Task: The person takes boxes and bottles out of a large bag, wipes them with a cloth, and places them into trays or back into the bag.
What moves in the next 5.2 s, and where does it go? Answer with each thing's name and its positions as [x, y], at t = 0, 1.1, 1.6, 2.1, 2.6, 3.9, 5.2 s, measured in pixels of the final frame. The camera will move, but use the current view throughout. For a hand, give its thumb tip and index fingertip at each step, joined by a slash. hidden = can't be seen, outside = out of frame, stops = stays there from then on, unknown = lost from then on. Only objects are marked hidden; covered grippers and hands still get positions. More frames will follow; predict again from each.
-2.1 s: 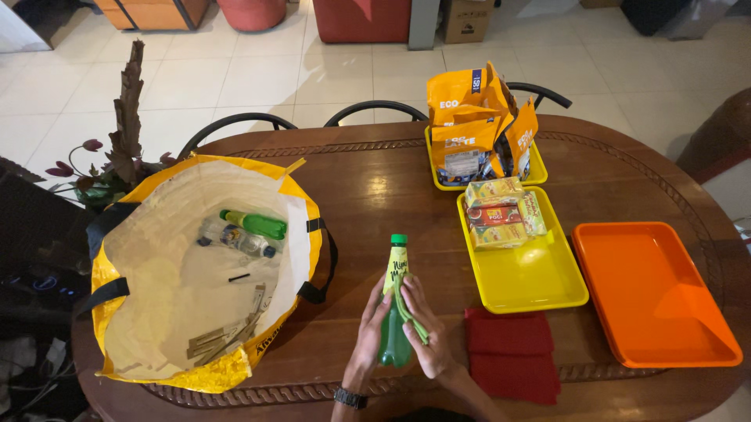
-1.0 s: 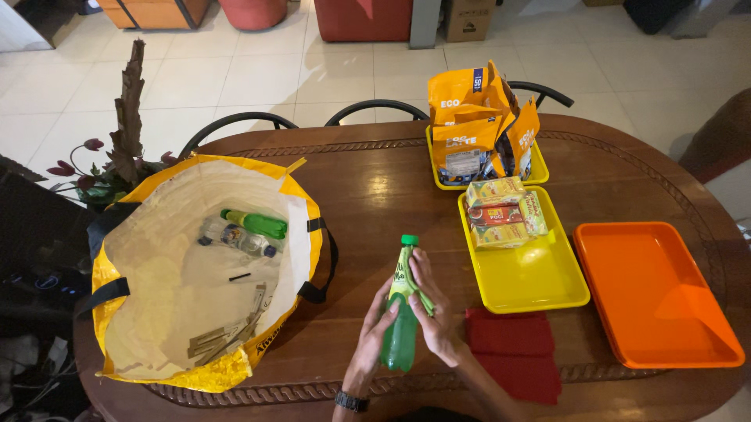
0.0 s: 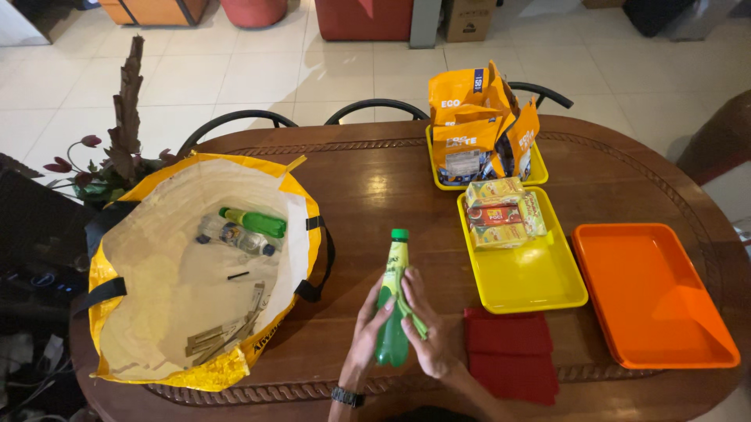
green bottle with yellow label: [393, 300] [390, 293] [398, 299] [375, 272] [384, 276] [385, 271] [396, 281]
green cloth: [412, 314] [404, 316] [412, 302] [392, 336] [402, 316] [401, 332] [413, 294]
left hand: [392, 305]/[387, 276] [377, 294]/[377, 272] [393, 300]/[392, 275] [362, 276]/[358, 255] [368, 281]/[370, 259] [372, 282]/[376, 265] [382, 289]/[388, 274]
right hand: [405, 316]/[404, 281] [397, 324]/[400, 286] [404, 308]/[410, 265] [386, 359]/[380, 320] [395, 330]/[395, 288] [394, 346]/[393, 305] [408, 307]/[411, 263]

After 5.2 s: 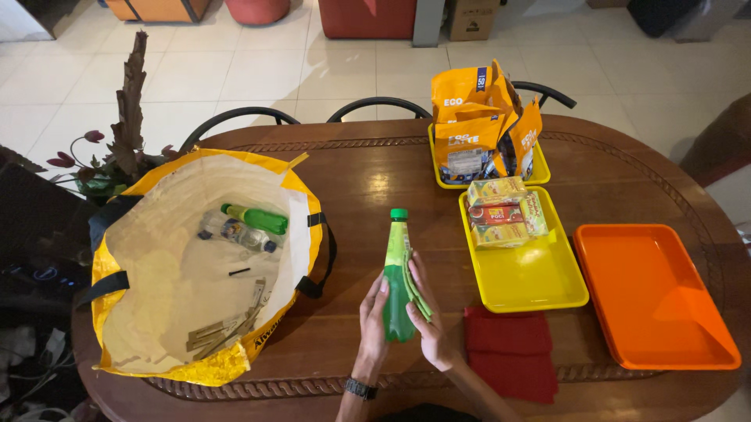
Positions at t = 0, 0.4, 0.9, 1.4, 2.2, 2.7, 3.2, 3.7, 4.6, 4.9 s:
green bottle with yellow label: [398, 278] [382, 266] [393, 276] [381, 267] [393, 276] [384, 265] [396, 274] [382, 262] stops
green cloth: [415, 291] [399, 326] [413, 298] [404, 325] [414, 293] [398, 327] [416, 295] [400, 324] [408, 308] [403, 318]
left hand: [384, 286]/[390, 270] [362, 279]/[367, 266] [382, 289]/[387, 271] [361, 282]/[371, 264] [396, 297]/[387, 271] [376, 286]/[376, 263] [394, 296]/[394, 273] [376, 280]/[368, 257] stops
right hand: [410, 303]/[413, 260] [386, 348]/[401, 298] [406, 307]/[408, 268] [396, 341]/[402, 298] [409, 304]/[415, 259] [389, 344]/[396, 300] [406, 309]/[417, 263] [391, 342]/[402, 295] [398, 323]/[410, 278] [395, 332]/[402, 292]

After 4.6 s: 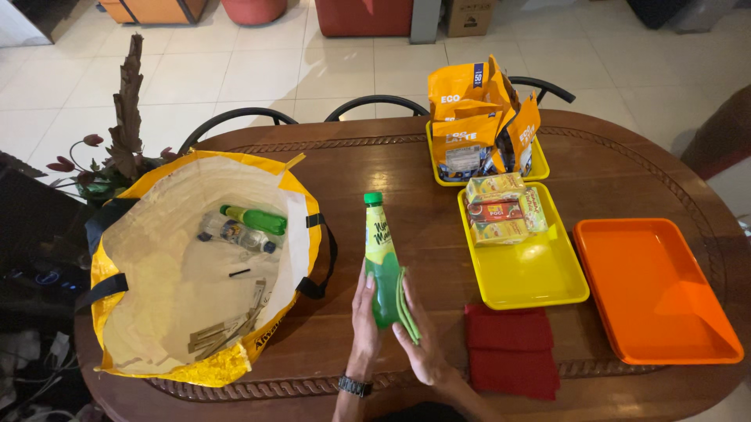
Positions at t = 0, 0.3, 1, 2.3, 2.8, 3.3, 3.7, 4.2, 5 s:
green bottle with yellow label: [381, 261] [384, 262] [382, 261] [394, 265] [393, 272] [386, 264] [391, 270] [381, 263] [385, 265]
green cloth: [406, 308] [401, 318] [406, 305] [400, 321] [413, 298] [398, 327] [410, 293] [397, 325] [407, 309]
left hand: [369, 282]/[366, 260] [371, 281]/[370, 260] [367, 283]/[369, 261] [375, 283]/[389, 272] [385, 293]/[388, 277] [372, 284]/[371, 265] [388, 293]/[381, 269] [379, 286]/[373, 265] [371, 288]/[373, 269]
right hand: [396, 323]/[408, 278] [393, 332]/[400, 291] [398, 321]/[410, 273] [393, 340]/[395, 298] [407, 314]/[413, 269] [389, 343]/[393, 300] [404, 308]/[410, 262] [389, 343]/[398, 297] [397, 325]/[412, 277]

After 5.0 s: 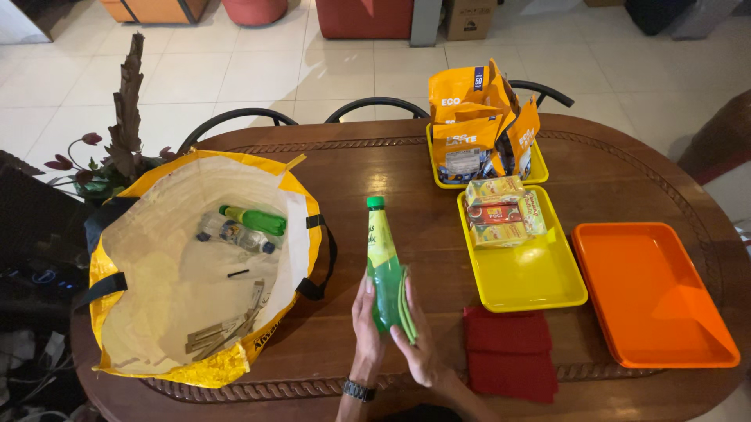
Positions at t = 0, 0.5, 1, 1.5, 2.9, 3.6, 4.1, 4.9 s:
green bottle with yellow label: [384, 265] [392, 266] [391, 265] [391, 262] [379, 259] [373, 254] [379, 251] [371, 254]
left hand: [370, 288]/[372, 268] [384, 292]/[380, 265] [383, 288]/[376, 264] [389, 287]/[386, 265] [363, 282]/[375, 260] [373, 274]/[366, 257] [381, 275]/[366, 253] [371, 274]/[367, 258]
right hand: [396, 325]/[411, 277] [388, 331]/[399, 283] [402, 323]/[419, 274] [390, 329]/[398, 285] [387, 324]/[405, 274] [411, 305]/[410, 274] [410, 308]/[413, 280] [407, 312]/[413, 282]

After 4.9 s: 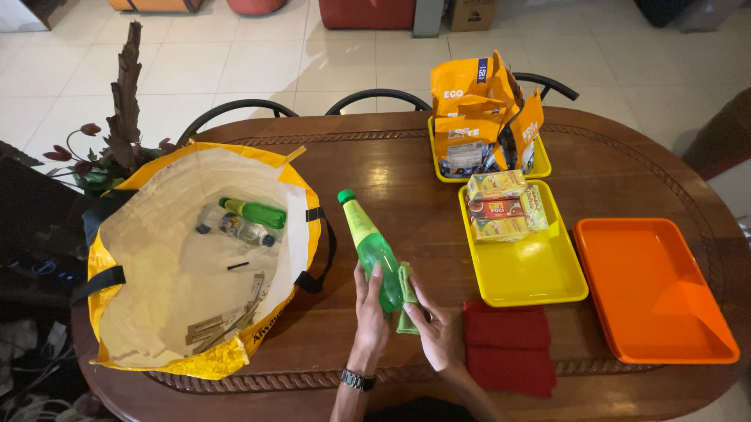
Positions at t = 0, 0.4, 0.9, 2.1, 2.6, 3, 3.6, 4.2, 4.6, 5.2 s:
left hand: [372, 270]/[368, 254] [384, 274]/[365, 251] [367, 275]/[365, 251] [363, 272]/[360, 254] [362, 271]/[369, 253] [377, 273]/[373, 255] [380, 273]/[366, 257] [378, 268]/[355, 246] [374, 267]/[359, 245] [374, 270]/[353, 250]

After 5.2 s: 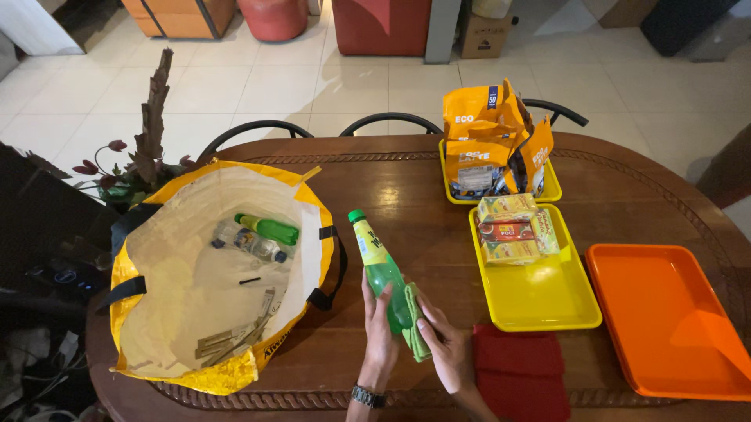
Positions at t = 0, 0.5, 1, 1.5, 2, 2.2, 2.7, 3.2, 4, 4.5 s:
green bottle with yellow label: [381, 271] [383, 269] [379, 270] [378, 271] [378, 271] [373, 272] [382, 270] [377, 267] [375, 273] [410, 292]
green cloth: [417, 324] [418, 327] [413, 324] [414, 325] [413, 328] [409, 314] [416, 324] [418, 325] [418, 328] [419, 289]
left hand: [387, 289]/[366, 268] [392, 289]/[366, 264] [386, 288]/[364, 267] [387, 291]/[364, 269] [390, 289]/[360, 263] [396, 293]/[362, 272] [405, 292]/[367, 269] [390, 291]/[380, 272] [387, 293]/[377, 273] [394, 309]/[393, 288]

